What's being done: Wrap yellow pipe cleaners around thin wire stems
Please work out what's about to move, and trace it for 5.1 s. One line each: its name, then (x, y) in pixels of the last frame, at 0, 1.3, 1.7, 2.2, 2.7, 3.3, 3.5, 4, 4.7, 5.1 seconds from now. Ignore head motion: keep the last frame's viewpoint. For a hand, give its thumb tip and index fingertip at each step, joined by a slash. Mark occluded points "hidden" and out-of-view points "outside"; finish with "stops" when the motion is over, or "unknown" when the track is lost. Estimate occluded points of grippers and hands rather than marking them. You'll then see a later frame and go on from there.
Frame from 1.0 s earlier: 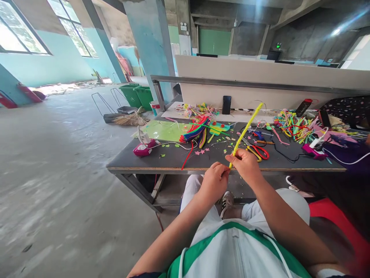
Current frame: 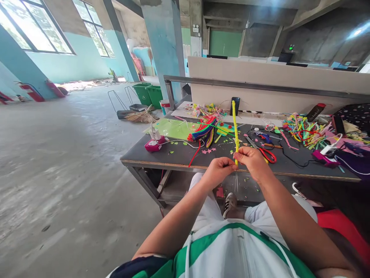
wire stem wrapped in yellow pipe cleaner: (236, 136) (245, 139) (244, 140) (244, 127) (244, 137) (241, 134) (234, 130) (229, 127) (215, 124) (213, 120)
left hand: (239, 166)/(234, 171) (238, 168)/(234, 173) (238, 171)/(235, 176) (235, 157)/(229, 163) (236, 163)/(233, 166) (240, 165)/(237, 168) (237, 159)/(235, 163) (235, 155)/(233, 160) (227, 151)/(224, 156) (226, 149)/(222, 154)
right hand: (233, 154)/(236, 159) (239, 157)/(238, 161) (239, 159)/(238, 163) (232, 150)/(234, 154) (236, 154)/(235, 155) (240, 155)/(237, 159) (242, 154)/(235, 154) (235, 163)/(232, 166) (231, 172)/(226, 173) (241, 164)/(236, 165)

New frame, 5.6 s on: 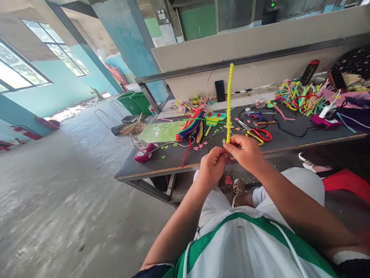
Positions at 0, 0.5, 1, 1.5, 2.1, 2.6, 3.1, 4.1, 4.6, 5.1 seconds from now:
wire stem wrapped in yellow pipe cleaner: (229, 113) (230, 122) (230, 125) (226, 121) (232, 118) (233, 120) (230, 124) (224, 126) (226, 129) (226, 130)
left hand: (226, 154)/(228, 158) (226, 157)/(231, 159) (226, 158)/(227, 164) (229, 162)/(229, 166) (225, 161)/(226, 165) (226, 166)/(227, 170) (224, 161)/(226, 166) (223, 162)/(223, 165) (225, 165)/(226, 168) (223, 167)/(225, 167)
right hand: (223, 144)/(227, 149) (226, 146)/(234, 154) (226, 149)/(230, 155) (228, 151)/(230, 159) (220, 148)/(224, 149) (227, 150)/(228, 158) (223, 145)/(226, 152) (219, 146)/(223, 149) (223, 149)/(224, 151) (223, 149)/(224, 150)

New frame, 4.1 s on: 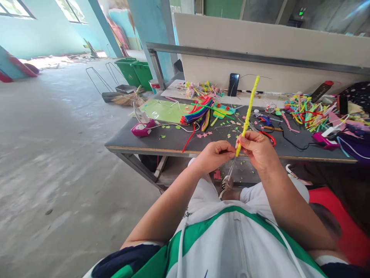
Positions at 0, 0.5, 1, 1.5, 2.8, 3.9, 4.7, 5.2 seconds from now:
wire stem wrapped in yellow pipe cleaner: (247, 119) (248, 122) (247, 123) (252, 121) (249, 129) (247, 130) (250, 119) (242, 125)
left hand: (236, 155)/(234, 158) (239, 158)/(236, 162) (235, 160)/(235, 160) (238, 157)/(233, 160) (234, 162)/(229, 166) (232, 162)/(229, 165) (235, 153)/(232, 156) (235, 157)/(231, 161)
right hand: (238, 138)/(239, 142) (241, 142)/(240, 144) (240, 142)/(239, 144) (242, 143)/(238, 143) (233, 152)/(233, 156) (234, 152)/(234, 156) (237, 134)/(238, 140) (240, 137)/(236, 143)

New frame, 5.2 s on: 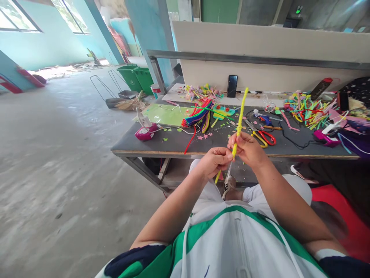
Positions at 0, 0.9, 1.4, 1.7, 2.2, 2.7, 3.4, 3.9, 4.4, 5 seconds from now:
wire stem wrapped in yellow pipe cleaner: (239, 126) (248, 124) (245, 121) (252, 122) (248, 120) (245, 125) (246, 123) (245, 123) (249, 121) (259, 111)
left hand: (234, 157)/(230, 161) (234, 161)/(232, 167) (233, 156)/(228, 159) (233, 158)/(231, 162) (231, 152)/(227, 155) (232, 154)/(228, 159) (232, 149)/(227, 154) (232, 155)/(229, 156) (232, 156)/(228, 159) (230, 143)/(231, 149)
right hand: (238, 137)/(235, 143) (241, 143)/(239, 151) (231, 142)/(233, 146) (239, 143)/(237, 147) (234, 137)/(231, 141) (235, 140)/(234, 145) (233, 137)/(233, 142) (234, 138)/(235, 144) (236, 141)/(236, 145) (239, 131)/(240, 136)

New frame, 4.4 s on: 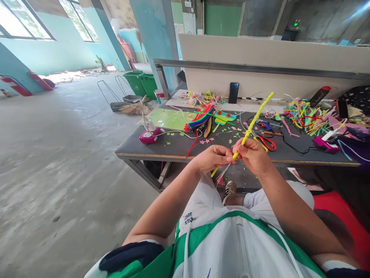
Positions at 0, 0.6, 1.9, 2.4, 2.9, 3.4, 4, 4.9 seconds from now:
wire stem wrapped in yellow pipe cleaner: (250, 127) (260, 117) (245, 125) (246, 124) (247, 126) (240, 125) (245, 128) (248, 126)
left hand: (234, 160)/(230, 163) (232, 148)/(232, 153) (235, 158)/(232, 161) (234, 154)/(230, 157) (237, 159)/(231, 162) (232, 154)/(229, 158) (234, 158)/(232, 161) (232, 157)/(231, 160)
right hand: (238, 146)/(237, 150) (241, 136)/(241, 141) (235, 144)/(236, 149) (237, 140)/(236, 144) (241, 141)/(240, 146) (234, 141)/(235, 147) stops

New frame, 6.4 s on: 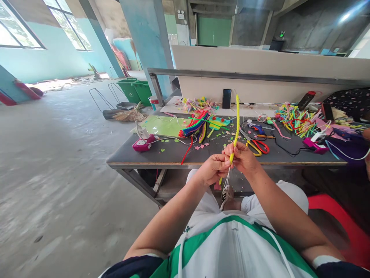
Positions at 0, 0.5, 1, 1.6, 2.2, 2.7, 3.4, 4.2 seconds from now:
wire stem wrapped in yellow pipe cleaner: (237, 133) (233, 127) (234, 130) (237, 129) (237, 132) (220, 123) (203, 123) (198, 118)
left hand: (231, 163)/(229, 166) (228, 161)/(225, 166) (228, 160)/(225, 165) (229, 163)/(226, 168) (227, 163)/(223, 167) (221, 151)/(218, 156) (215, 148)/(214, 153) (208, 141)/(207, 145)
right hand: (234, 148)/(231, 153) (225, 148)/(226, 153) (228, 147)/(225, 150) (229, 148)/(229, 153) (227, 153)/(228, 155) (226, 149)/(224, 152) (216, 162)/(216, 165) (219, 171)/(217, 168)

